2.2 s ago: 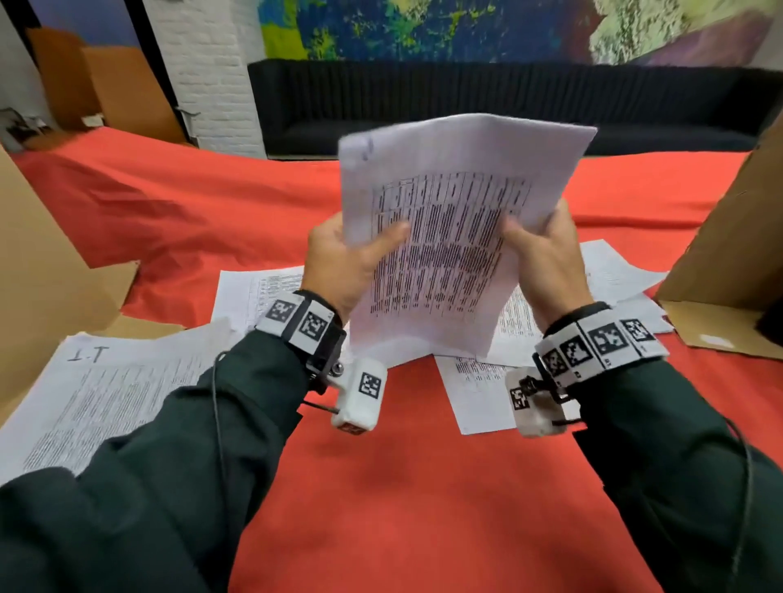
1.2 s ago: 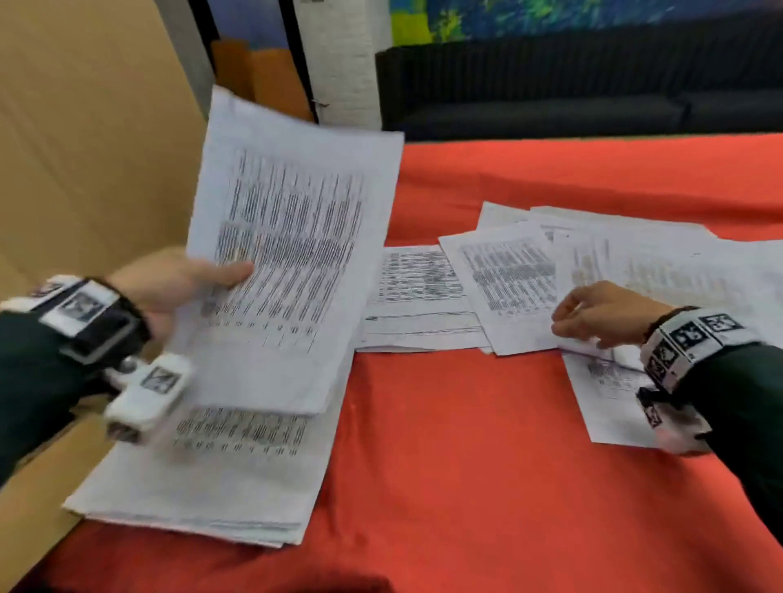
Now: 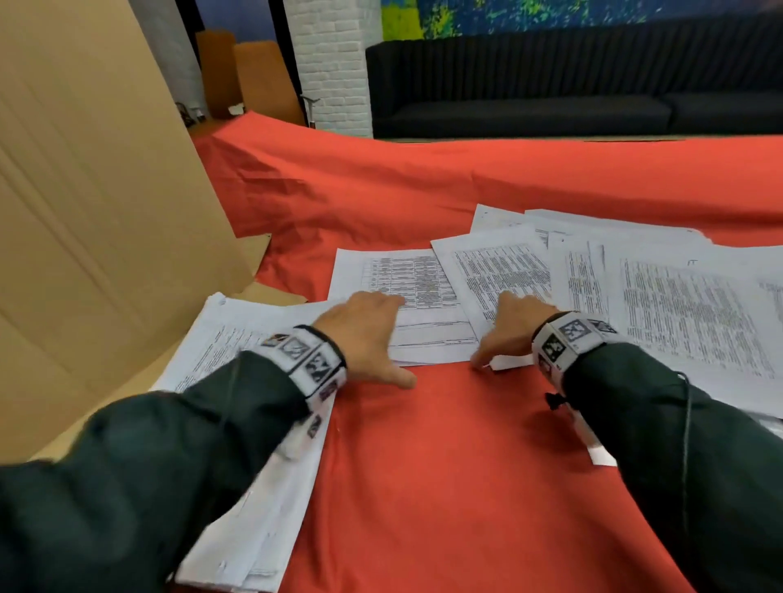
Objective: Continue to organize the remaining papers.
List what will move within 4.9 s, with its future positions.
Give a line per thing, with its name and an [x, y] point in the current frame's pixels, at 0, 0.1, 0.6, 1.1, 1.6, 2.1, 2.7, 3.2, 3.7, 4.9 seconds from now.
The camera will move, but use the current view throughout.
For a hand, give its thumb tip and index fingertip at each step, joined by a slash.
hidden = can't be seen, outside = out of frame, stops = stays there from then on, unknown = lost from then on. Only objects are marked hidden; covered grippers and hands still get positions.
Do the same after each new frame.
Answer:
bundle of printed sheets: [410, 303] [410, 303] [464, 257] [510, 235] [460, 107] [628, 194] [626, 358] [659, 328] [503, 326] [483, 250]
left hand: [418, 383]/[404, 302] [426, 384]/[416, 315] [418, 305]/[428, 297] [409, 234]/[417, 230] [427, 96]/[374, 79] [528, 238]/[518, 234] [490, 434]/[501, 400] [459, 293]/[445, 249] [440, 328]/[426, 312] [459, 209]/[443, 196]
right hand: [473, 368]/[502, 321] [479, 367]/[498, 322] [537, 297]/[541, 296] [598, 311]/[586, 315] [598, 310]/[622, 320] [505, 366]/[531, 380] [650, 477]/[629, 469] [578, 405]/[603, 412] [503, 375]/[512, 339] [571, 218]/[578, 178]

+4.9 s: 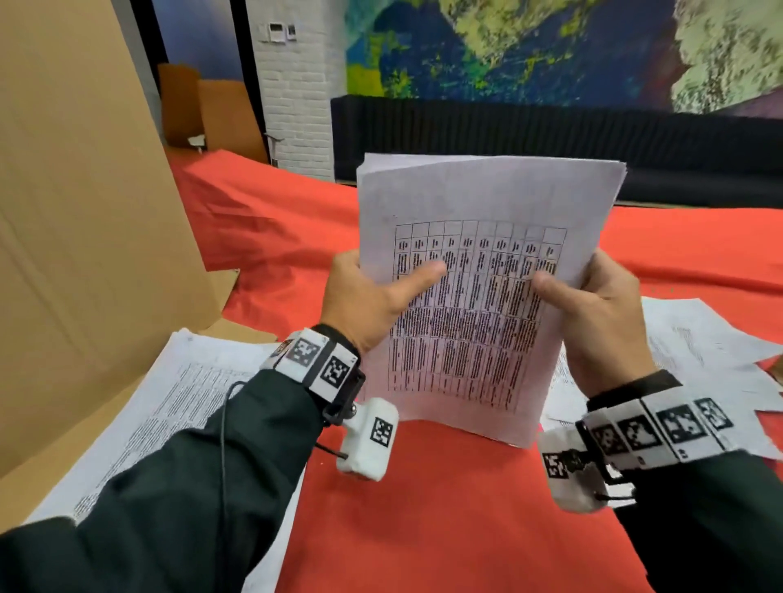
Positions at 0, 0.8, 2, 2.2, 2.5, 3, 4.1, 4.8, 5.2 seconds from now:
bundle of printed sheets: [471, 306] [467, 300] [193, 474] [208, 472] [291, 383] stops
bundle of printed sheets marked IT: [679, 361] [679, 361] [679, 361] [679, 361] [632, 358] [563, 414] [516, 351] [550, 242] [560, 284]
left hand: [438, 264]/[423, 251] [431, 295]/[406, 322] [159, 438]/[143, 425] [169, 440]/[142, 421] [227, 404]/[185, 361] [493, 357]/[471, 379] [440, 365]/[435, 346] [502, 227]/[489, 203] [493, 245]/[480, 229]
right hand: [529, 277]/[533, 245] [526, 306]/[528, 292] [548, 413]/[539, 369] [525, 418]/[536, 368] [542, 400]/[548, 364] [485, 415]/[473, 392] [545, 379]/[550, 357] [590, 245]/[619, 210] [615, 244]/[641, 239]

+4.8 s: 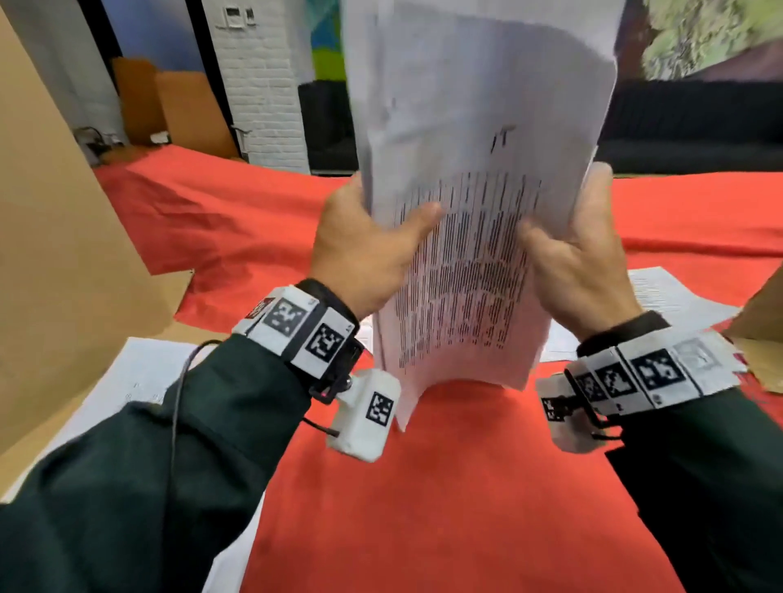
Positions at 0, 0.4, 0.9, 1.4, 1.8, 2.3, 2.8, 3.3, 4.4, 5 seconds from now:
bundle of printed sheets marked IT: [467, 220] [462, 266] [471, 258] [470, 281] [461, 283] [463, 281] [437, 259] [126, 449] [152, 423] [152, 423]
bundle of printed sheets marked I.T: [450, 283] [450, 283] [450, 283] [450, 283] [450, 283] [450, 283] [450, 283] [450, 283] [450, 283] [489, 280]
left hand: [431, 207]/[417, 183] [423, 228]/[408, 212] [453, 207]/[438, 186] [401, 124]/[377, 177] [442, 282]/[424, 280] [440, 317]/[414, 315] [378, 300]/[372, 289] [69, 512]/[91, 475] [457, 378]/[416, 318] [454, 370]/[421, 311]
right hand: [524, 221]/[546, 182] [546, 218]/[572, 211] [571, 223]/[578, 201] [592, 205]/[587, 129] [544, 222]/[579, 176] [522, 301]/[525, 277] [514, 299]/[513, 299] [474, 380]/[473, 377] [491, 336]/[490, 311] [539, 297]/[581, 288]

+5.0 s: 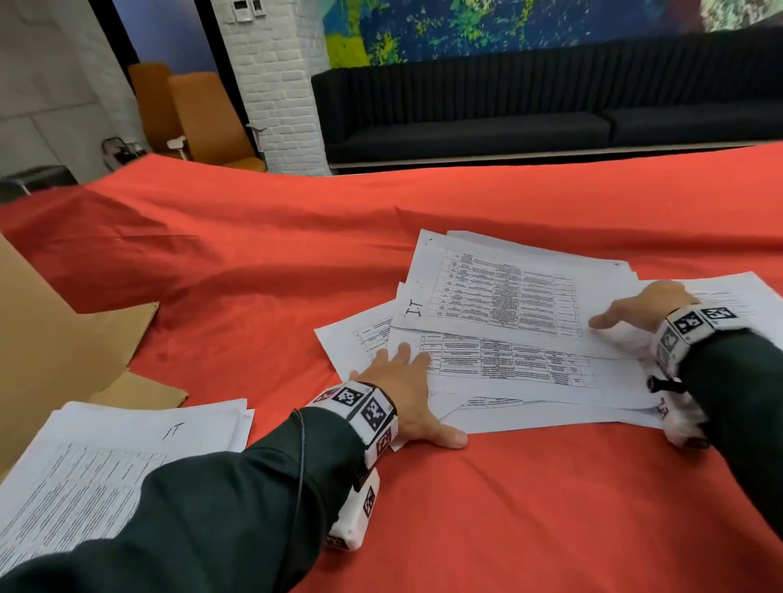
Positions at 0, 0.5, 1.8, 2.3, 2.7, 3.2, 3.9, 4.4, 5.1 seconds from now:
bundle of printed sheets marked I.T: [514, 312] [511, 314] [530, 378] [522, 412] [494, 382] [483, 433] [480, 374] outside outside
left hand: [465, 443]/[425, 350] [450, 413]/[404, 352] [450, 358]/[434, 299] [429, 314]/[400, 283] [408, 312]/[390, 291] [429, 337]/[407, 335] [425, 346]/[401, 381] [43, 454]/[43, 437] [55, 539]/[8, 454]
right hand: [584, 328]/[642, 312] [589, 327]/[606, 322] [632, 362]/[634, 331] [646, 307]/[697, 251] [622, 284]/[653, 282] [627, 331]/[654, 339] [579, 353]/[586, 328] [533, 428]/[536, 419] [486, 429]/[444, 365]

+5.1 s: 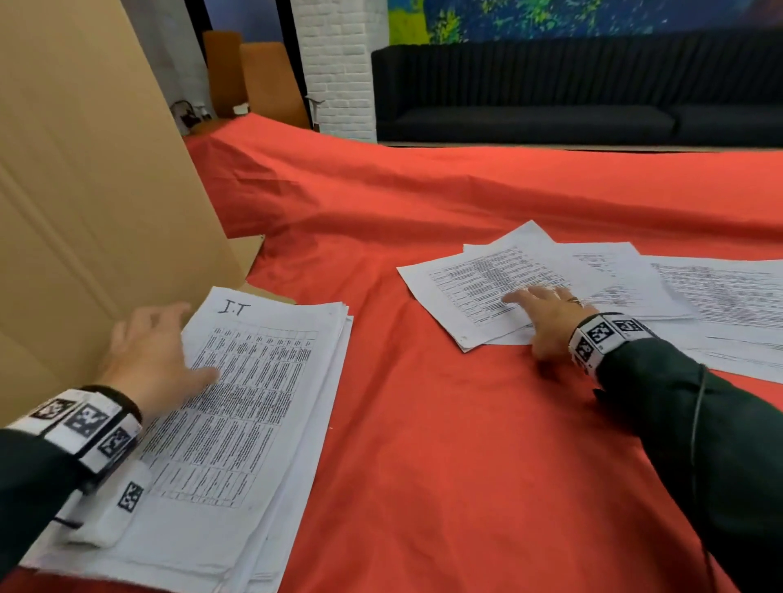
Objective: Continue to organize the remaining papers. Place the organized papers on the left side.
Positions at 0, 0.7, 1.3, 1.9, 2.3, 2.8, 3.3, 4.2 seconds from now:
bundle of printed sheets: [495, 285] [512, 255] [515, 285] [587, 131] [572, 226] [569, 254] [358, 239] [183, 379]
left hand: [223, 376]/[190, 316] [546, 340]/[492, 304] [467, 279]/[451, 275] [514, 155]/[499, 122] [522, 178]/[510, 165] [507, 241]/[488, 247] [340, 206]/[333, 189] [244, 372]/[225, 301]
right hand: [536, 352]/[503, 303] [521, 299]/[534, 293] [542, 280]/[569, 256] [655, 169]/[681, 123] [651, 190]/[676, 149] [630, 259]/[637, 225] [608, 336]/[602, 324] [628, 356]/[618, 312]

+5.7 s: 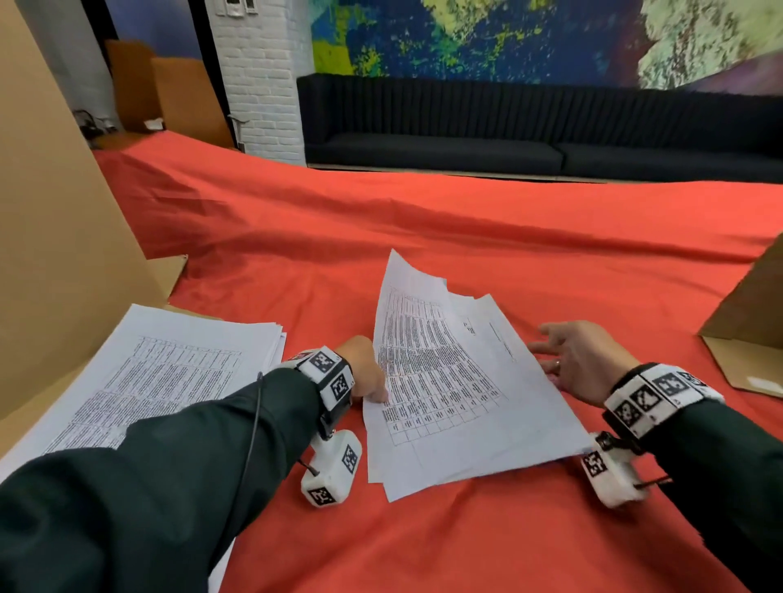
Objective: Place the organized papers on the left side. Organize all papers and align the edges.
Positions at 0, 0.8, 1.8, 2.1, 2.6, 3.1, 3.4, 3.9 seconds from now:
bundle of printed sheets: [447, 385] [475, 192] [450, 250] [418, 241] outside outside outside outside
left hand: [382, 394]/[369, 378] [432, 205]/[424, 192] [421, 254]/[405, 255] [389, 232]/[372, 241] [84, 388]/[69, 392] [116, 447]/[88, 424] [121, 449]/[63, 440] [121, 451]/[61, 441]
right hand: [542, 349]/[529, 339] [512, 242]/[522, 201] [507, 280]/[529, 255] [474, 269]/[483, 225] [222, 415]/[225, 402] [228, 360]/[258, 347] [224, 367]/[253, 353] [224, 374]/[251, 356]

